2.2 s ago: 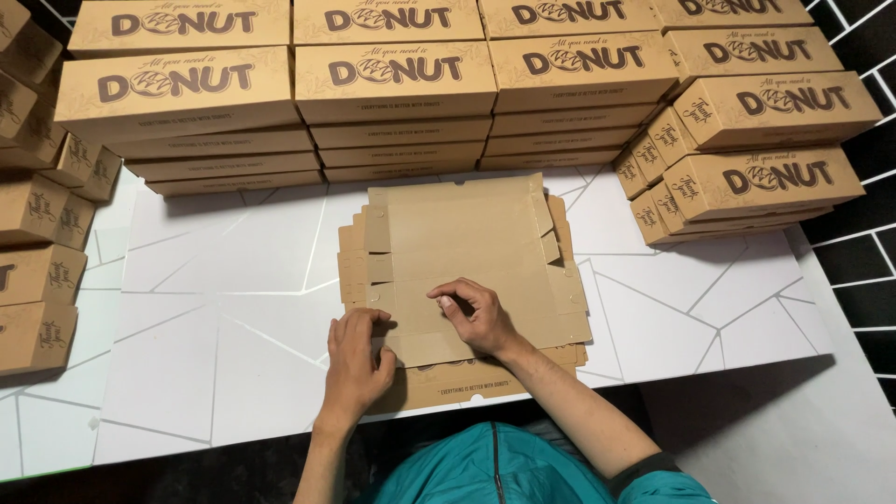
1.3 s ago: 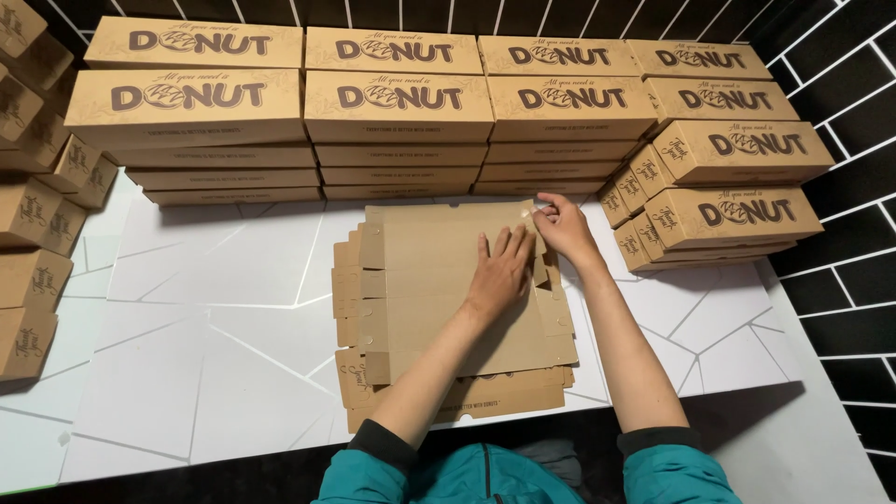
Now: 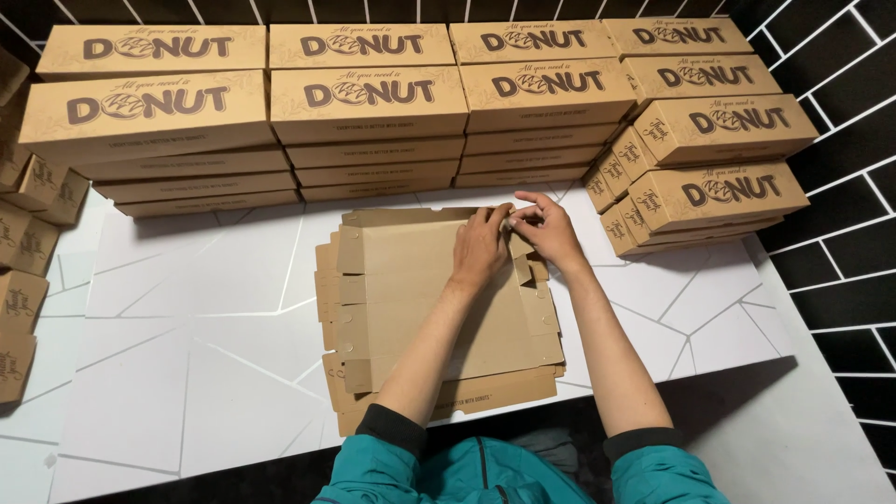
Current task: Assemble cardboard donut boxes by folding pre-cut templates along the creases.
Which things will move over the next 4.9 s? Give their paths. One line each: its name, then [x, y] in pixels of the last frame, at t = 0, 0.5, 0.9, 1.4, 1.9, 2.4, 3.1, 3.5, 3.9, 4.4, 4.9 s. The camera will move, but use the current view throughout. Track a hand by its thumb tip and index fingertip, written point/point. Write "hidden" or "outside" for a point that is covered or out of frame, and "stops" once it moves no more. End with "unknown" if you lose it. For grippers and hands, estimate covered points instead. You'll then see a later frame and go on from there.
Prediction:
left hand: [501, 230]/[511, 205] [503, 235]/[521, 212] [501, 227]/[507, 215] [504, 227]/[504, 215] [505, 232]/[506, 217] [505, 238]/[507, 223] [507, 261]/[507, 243] [455, 270]/[443, 244] [353, 237]/[317, 207] [352, 235]/[342, 212] [344, 244]/[346, 204]
right hand: [509, 226]/[514, 196] [517, 221]/[518, 215] [516, 217]/[510, 223] [516, 216]/[512, 224] [514, 217]/[512, 219] [510, 220]/[511, 218] [509, 220]/[512, 214] [509, 219]/[512, 213] [510, 220]/[510, 213] [456, 251]/[483, 204] [373, 253]/[372, 216]

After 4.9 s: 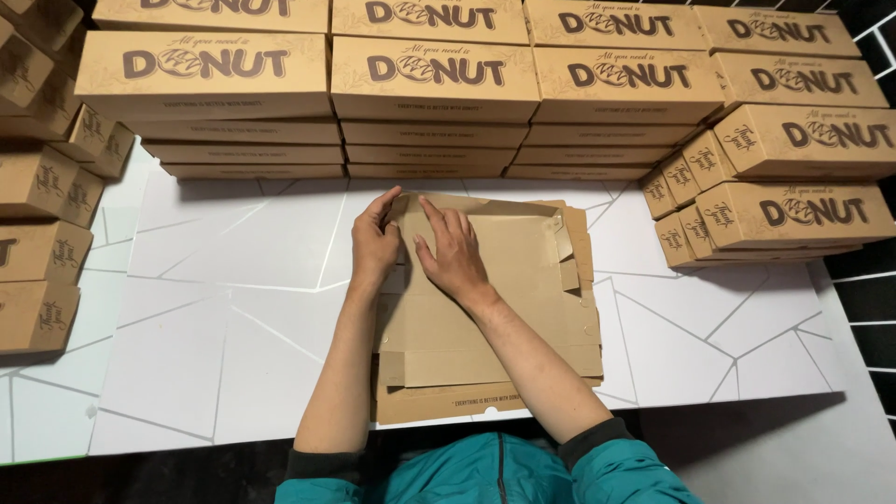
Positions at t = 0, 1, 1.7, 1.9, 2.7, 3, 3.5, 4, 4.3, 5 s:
left hand: [391, 226]/[397, 185] [387, 210]/[379, 178] [400, 211]/[410, 198] [398, 229]/[404, 194] [402, 223]/[404, 224] [400, 226]/[407, 225] [418, 223]/[416, 218] [424, 223]/[410, 209] [420, 223]/[415, 217] [430, 220]/[402, 213]
right hand: [419, 239]/[422, 200] [415, 257]/[400, 237] [422, 249]/[420, 205] [417, 251]/[407, 210] [420, 230]/[416, 221] [425, 229]/[425, 213] [422, 231]/[428, 214] [423, 236]/[417, 222] [423, 241]/[415, 224] [452, 298]/[440, 271]

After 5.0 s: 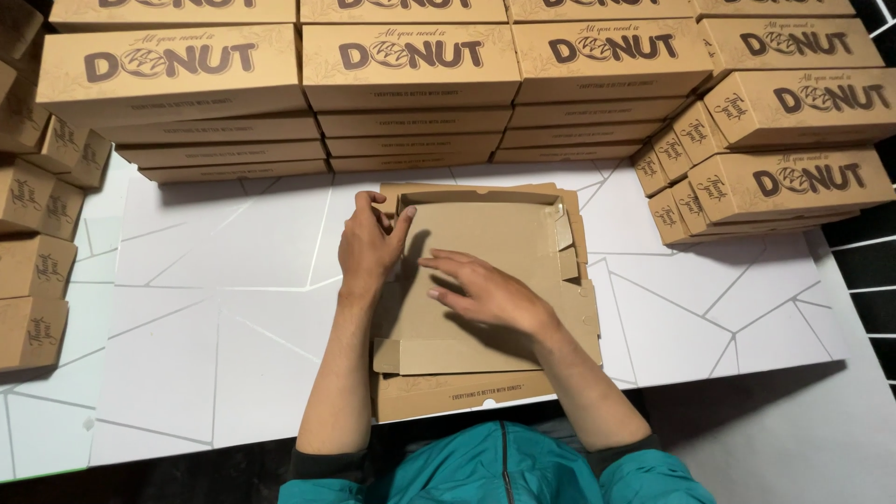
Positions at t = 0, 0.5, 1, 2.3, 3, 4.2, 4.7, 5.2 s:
brown cardboard donut box template: [482, 283] [467, 266] [463, 265] [470, 260] stops
left hand: [411, 212]/[383, 206] [397, 211]/[358, 179] [571, 341]/[559, 297] [557, 298]/[559, 283] [571, 317]/[561, 281] [566, 313]/[557, 281] [562, 309]/[564, 289] [562, 321]/[556, 307]
right hand: [433, 290]/[421, 263] [580, 308]/[586, 275] [587, 307]/[593, 267] [571, 302]/[563, 304] [570, 299]/[565, 303] [567, 302]/[561, 301] stops

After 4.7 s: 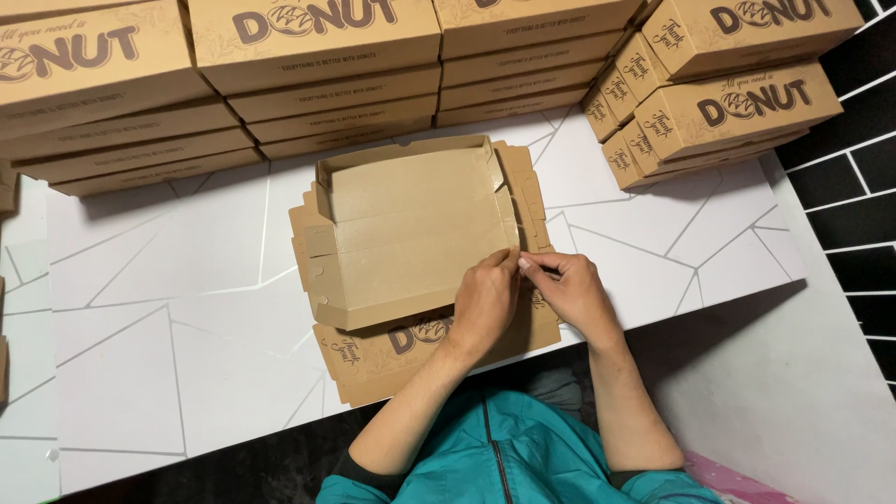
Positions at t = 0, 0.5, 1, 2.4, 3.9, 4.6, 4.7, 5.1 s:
brown cardboard donut box template: [420, 232] [419, 229] [423, 232] [438, 224] [440, 223] [445, 222] [448, 221] [452, 219]
left hand: [518, 269]/[519, 249] [520, 282]/[514, 268] [416, 308]/[433, 297] [364, 303]/[368, 298] [365, 301]/[366, 293] [372, 307]/[371, 295] stops
right hand: [522, 264]/[518, 256] [520, 262]/[515, 255] [532, 268]/[529, 264] [368, 312]/[362, 312] [373, 315]/[367, 296] [378, 317]/[371, 303] [378, 318]/[371, 301] [385, 322]/[383, 305]

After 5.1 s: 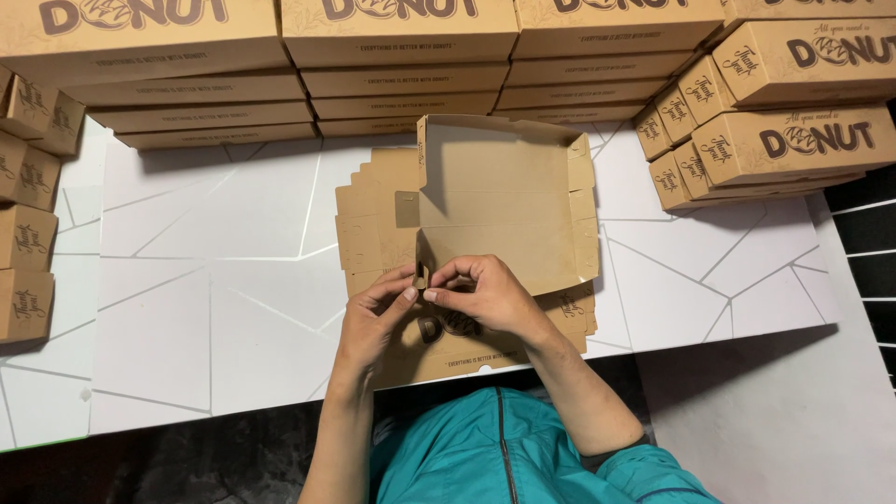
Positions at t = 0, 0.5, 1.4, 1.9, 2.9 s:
brown cardboard donut box template: [505, 210] [508, 209] [498, 213] [498, 229] [477, 220]
left hand: [418, 291]/[418, 280] [417, 294]/[421, 284] [425, 286]/[416, 276] [417, 280]/[408, 277] [402, 230]/[358, 228]
right hand: [428, 302]/[426, 286] [430, 303]/[430, 287] [424, 293]/[412, 271] [419, 310]/[412, 301] [562, 228]/[571, 204]

